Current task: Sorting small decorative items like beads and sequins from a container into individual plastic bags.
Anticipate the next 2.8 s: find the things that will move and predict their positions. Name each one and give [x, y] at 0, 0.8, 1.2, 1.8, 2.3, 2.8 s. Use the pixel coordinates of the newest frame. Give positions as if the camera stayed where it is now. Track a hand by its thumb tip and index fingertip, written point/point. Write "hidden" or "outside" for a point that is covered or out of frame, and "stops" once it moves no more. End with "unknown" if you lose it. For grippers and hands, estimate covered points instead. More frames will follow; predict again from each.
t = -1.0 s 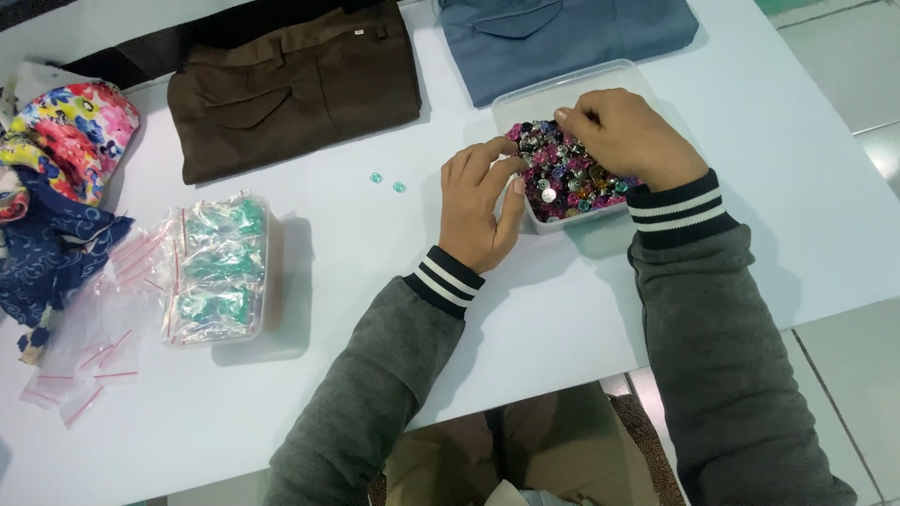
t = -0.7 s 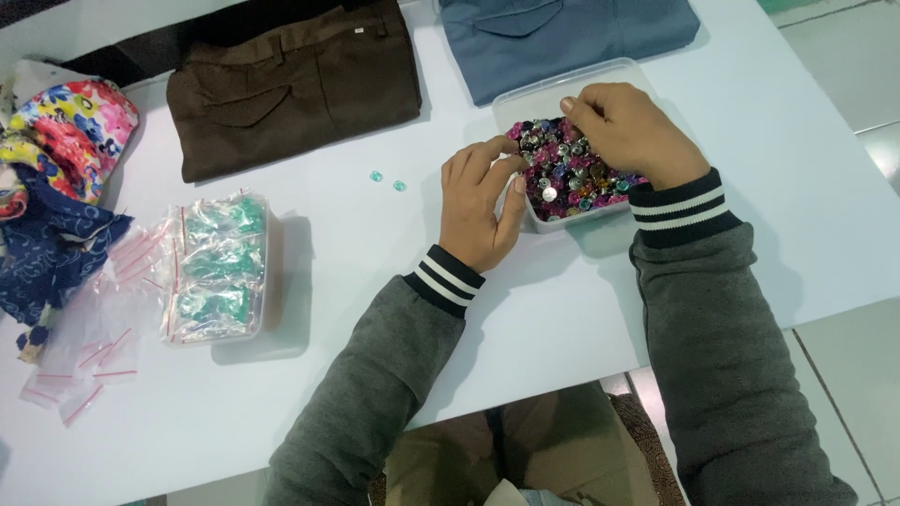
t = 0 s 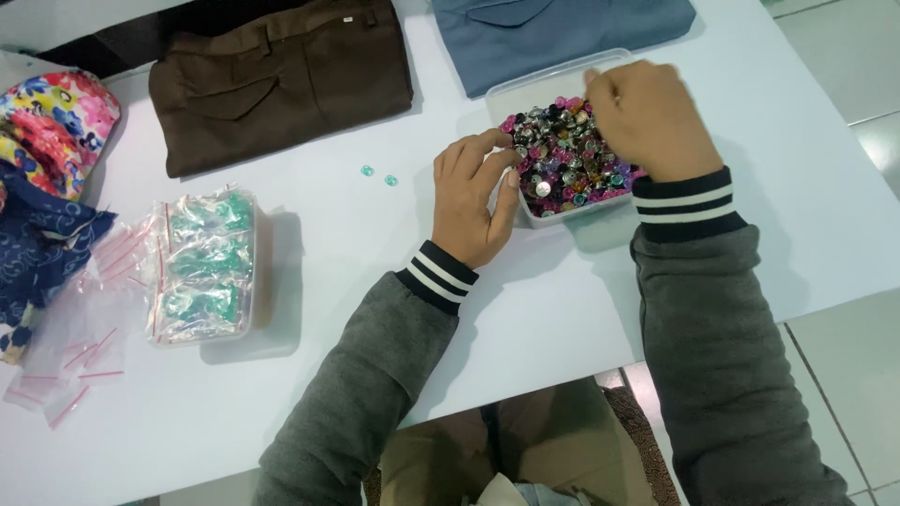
small translucent teal button: hidden hidden hidden [570, 104] [546, 103] [549, 133]
left hand: [509, 172]/[520, 163] [506, 171]/[517, 162] [508, 172]/[518, 161] [514, 156]/[525, 142] [551, 114]/[550, 111] [542, 136]/[550, 126]
right hand: [587, 73]/[629, 117] [590, 130]/[560, 126] [569, 133]/[564, 126] [567, 104]/[573, 103] [547, 95]/[555, 108] [585, 134]/[571, 131]

